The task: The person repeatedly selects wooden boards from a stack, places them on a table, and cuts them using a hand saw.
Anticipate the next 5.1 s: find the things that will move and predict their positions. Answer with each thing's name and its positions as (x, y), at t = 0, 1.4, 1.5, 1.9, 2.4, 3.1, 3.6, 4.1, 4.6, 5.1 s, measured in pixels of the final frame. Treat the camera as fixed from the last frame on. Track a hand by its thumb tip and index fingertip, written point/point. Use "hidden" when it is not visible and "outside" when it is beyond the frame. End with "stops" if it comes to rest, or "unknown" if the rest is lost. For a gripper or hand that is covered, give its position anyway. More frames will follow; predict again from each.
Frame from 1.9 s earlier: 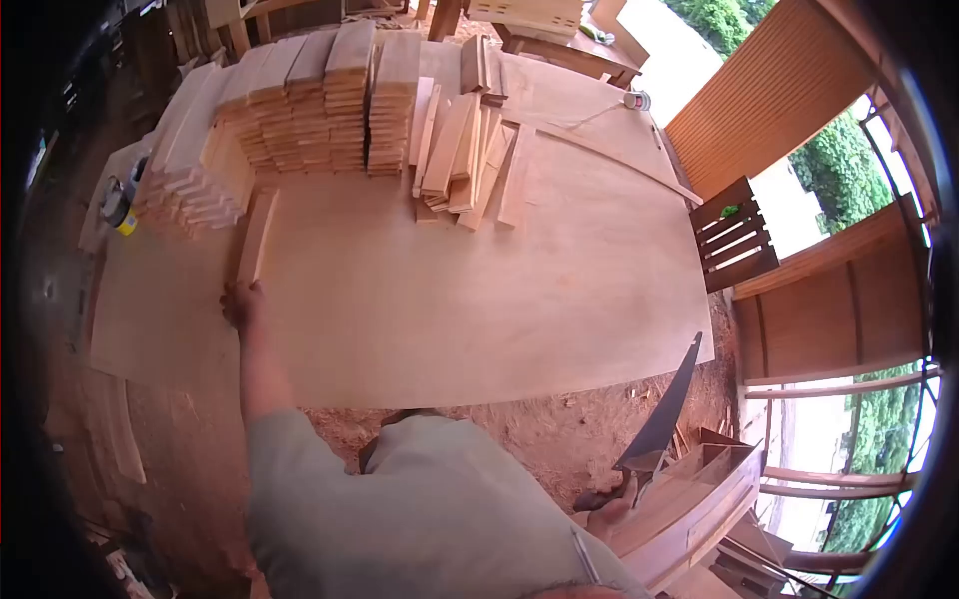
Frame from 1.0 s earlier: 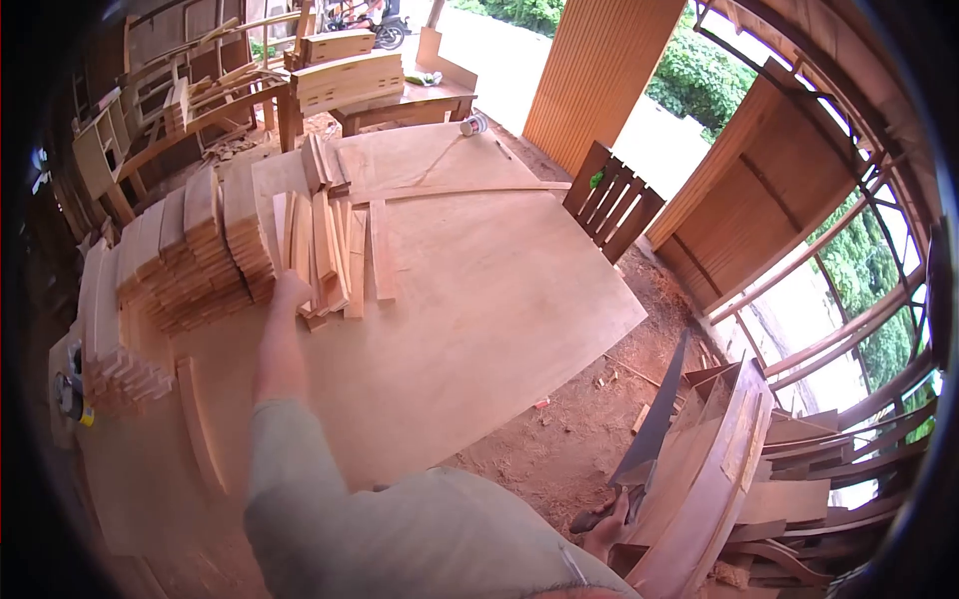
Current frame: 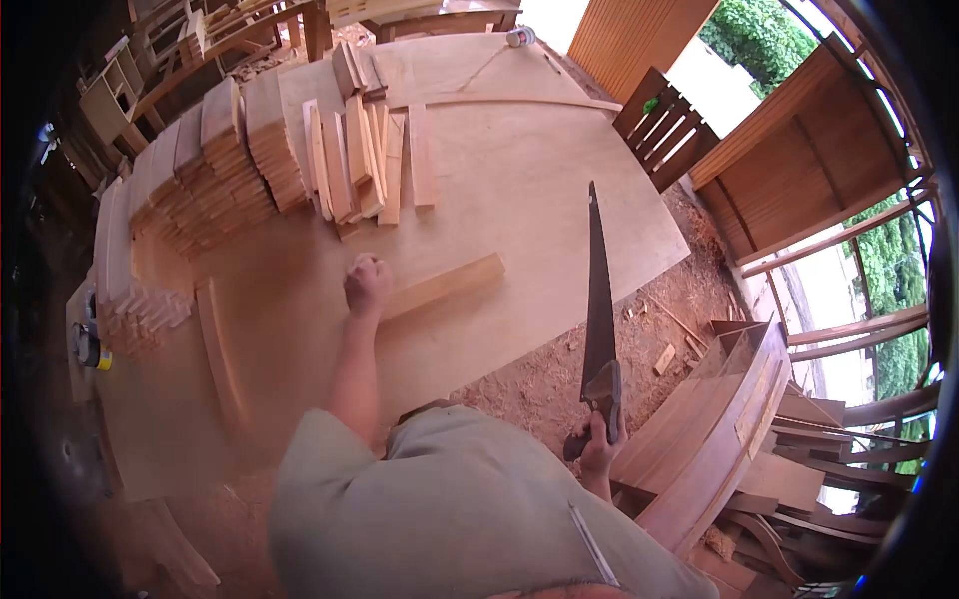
hand saw: (601, 344) (530, 352) (528, 351) (532, 352) (531, 364) (530, 348) (537, 372) (540, 385) stops
left hand: (377, 264)/(375, 265) (465, 251)/(447, 259) (470, 251)/(448, 258) (486, 257)/(448, 260) (482, 257)/(447, 258) (484, 255)/(449, 260) (483, 256)/(447, 262) (458, 248)/(438, 251) stops
right hand: (593, 417)/(606, 396) (544, 421)/(555, 393) (540, 416)/(552, 388) (544, 419)/(559, 391) (546, 431)/(558, 403) (544, 405)/(554, 378) (550, 427)/(560, 399) (555, 442)/(565, 413) stops

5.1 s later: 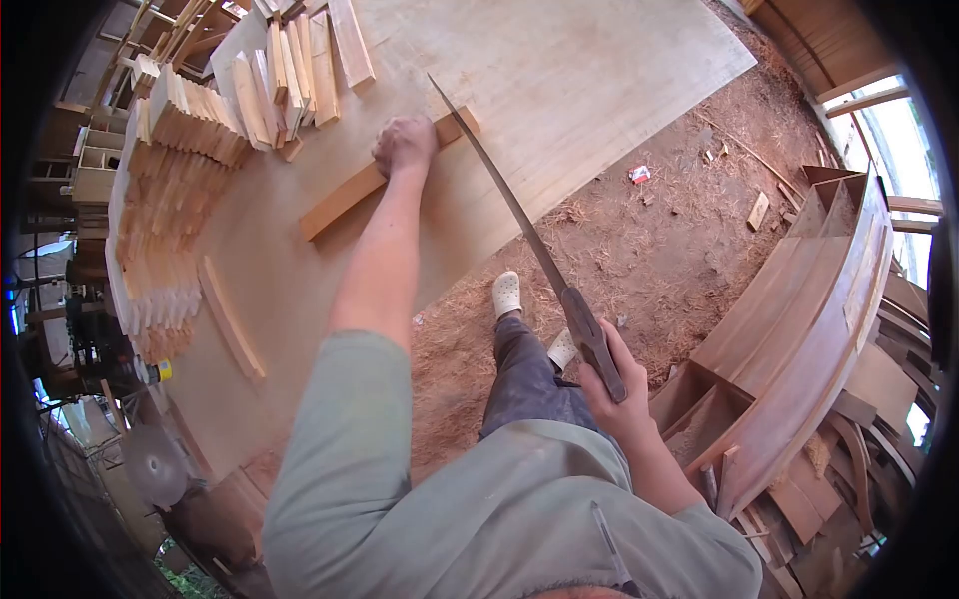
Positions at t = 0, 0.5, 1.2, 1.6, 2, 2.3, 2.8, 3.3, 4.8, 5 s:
hand saw: (551, 273) (567, 272) (608, 248) (680, 225) (604, 258) (539, 233) (579, 215) (513, 271) (488, 201) (509, 258)
curved wooden board: (385, 171) (391, 168) (381, 170) (332, 226) (333, 213) (381, 175) (383, 172) stops
small wooden offcut: hidden hidden (458, 47) (453, 48) (453, 48) (453, 48) (611, 9) (648, 8) stops
left hand: (414, 117)/(407, 127) (410, 120)/(403, 132) (428, 139)/(401, 138) (306, 213)/(326, 236) (359, 151)/(355, 170) (422, 124)/(416, 133) (422, 118)/(412, 125) (444, 109)/(413, 122) (442, 103)/(410, 114) (442, 104)/(406, 118)
right hand: (577, 356)/(591, 307) (581, 372)/(597, 323) (609, 347)/(628, 301) (637, 307)/(659, 274) (624, 351)/(639, 308) (586, 321)/(599, 275) (609, 313)/(628, 273) (563, 354)/(583, 310) (530, 282)/(547, 236) (563, 342)/(578, 295)

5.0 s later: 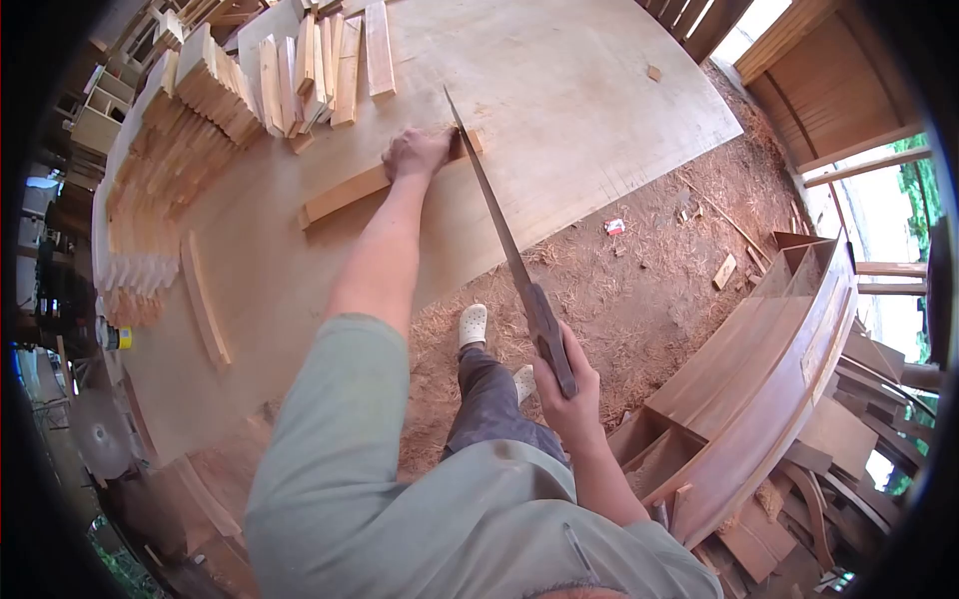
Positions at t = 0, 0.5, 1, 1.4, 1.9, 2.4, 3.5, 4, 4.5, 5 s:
hand saw: (517, 267) (533, 283) (535, 275) (515, 231) (513, 230) (506, 218) (569, 153) stops
small wooden offcut: hidden hidden hidden hidden hidden (488, 112) (537, 38) stops
left hand: (453, 130)/(416, 137) (427, 119)/(408, 132) (421, 125)/(411, 134) (422, 129)/(415, 138) (422, 128)/(415, 135) (407, 119)/(397, 130) unknown
right hand: (538, 362)/(556, 321) (557, 377)/(573, 337) (561, 365)/(573, 324) (544, 324)/(558, 285) (536, 307)/(553, 267) (535, 291)/(546, 252) (910, 183)/(886, 121) unknown

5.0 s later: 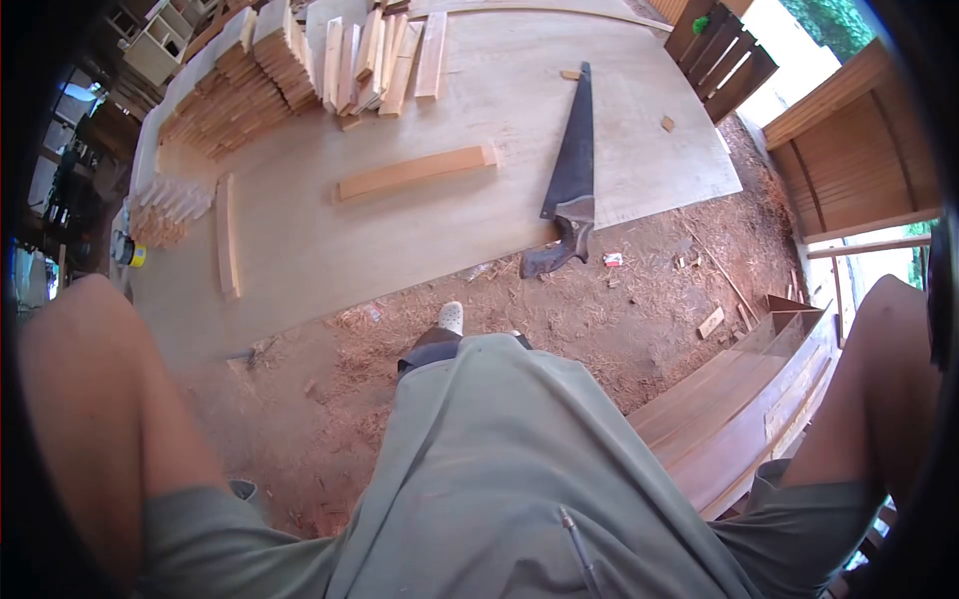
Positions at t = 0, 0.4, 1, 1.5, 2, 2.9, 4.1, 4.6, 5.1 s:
hand saw: (571, 180) (571, 180) (571, 180) (571, 180) (585, 187) (579, 176) (527, 243) (525, 274) (525, 283)
curved wooden board: (415, 171) (415, 171) (415, 171) (415, 171) (400, 186) (238, 234) stops
curved wooden board: (348, 70) (348, 70) (348, 70) (348, 70) (348, 70) (348, 70) (436, 183) stops

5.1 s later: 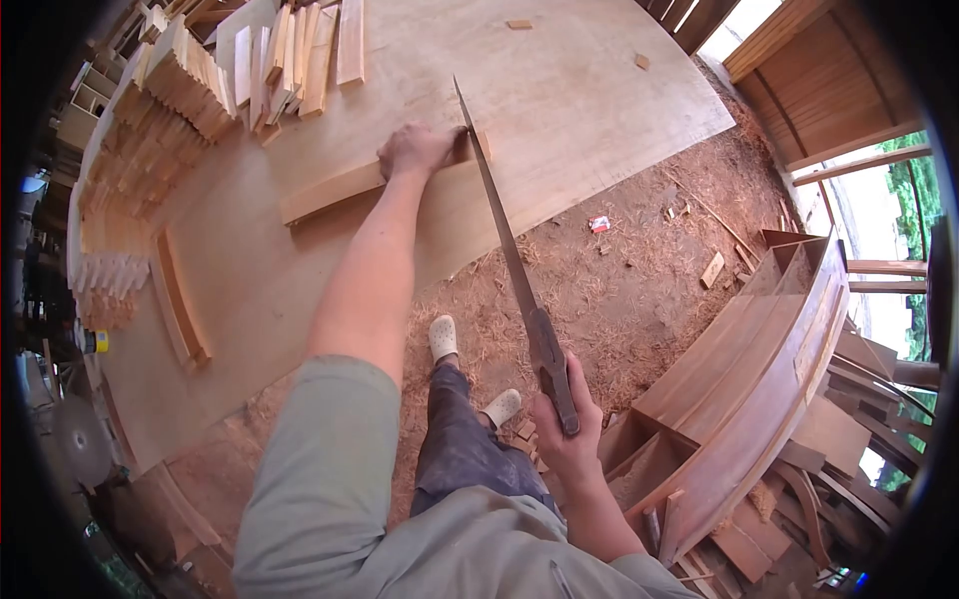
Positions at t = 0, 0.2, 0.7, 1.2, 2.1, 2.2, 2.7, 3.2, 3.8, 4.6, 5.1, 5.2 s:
hand saw: (521, 285) (505, 228) (501, 200) (495, 182) (522, 264) (537, 296) (521, 243) (500, 201) (494, 177) (519, 260) (507, 264) (503, 270)
curved wooden board: (384, 175) (382, 175) (383, 176) (382, 176) (375, 163) (374, 164) (376, 167) (375, 165) (375, 169) (364, 161) stops
left hand: (462, 130)/(427, 142) (463, 127)/(427, 143) (430, 131)/(426, 141) (428, 127)/(422, 139) (413, 116)/(404, 119) (415, 116)/(407, 120) (415, 115)/(407, 118) (417, 116)/(411, 122) (415, 117)/(410, 122) stops
right hand: (534, 396)/(562, 351) (526, 336)/(554, 291) (520, 297)/(543, 256) (518, 285)/(539, 245) (555, 379)/(577, 326) (567, 414)/(590, 365) (546, 345)/(570, 297) (525, 287)/(545, 241) (526, 260)/(543, 218) (549, 367)/(570, 322) (535, 361)/(556, 319) (534, 364)/(554, 322)

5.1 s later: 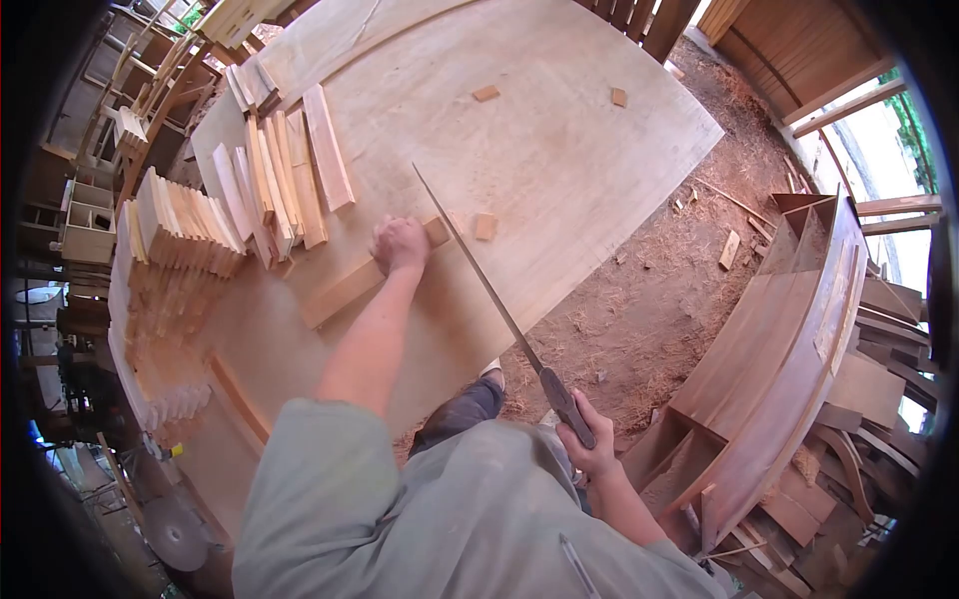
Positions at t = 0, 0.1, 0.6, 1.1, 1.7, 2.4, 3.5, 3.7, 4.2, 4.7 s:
hand saw: (524, 347) (522, 353) (506, 297) (643, 293) (617, 246) (499, 314) (491, 311) (506, 332) (473, 285) (506, 331)
curved wooden board: (375, 270) (375, 271) (375, 272) (355, 311) (366, 290) (377, 253) stops
left hand: (408, 219)/(404, 227) (407, 219)/(403, 227) (426, 236)/(411, 238) (301, 309)/(323, 327) (389, 239)/(385, 248) (429, 202)/(403, 216) (431, 197)/(406, 213) (432, 196)/(405, 213) (408, 200)/(404, 204) (403, 203)/(401, 209)
right hand: (557, 430)/(571, 393) (557, 431)/(570, 396) (538, 380)/(551, 344) (632, 382)/(655, 351) (600, 336)/(621, 307) (527, 400)/(544, 360) (527, 398)/(543, 358) (539, 416)/(555, 377) (506, 362)/(520, 322) (542, 418)/(557, 374)

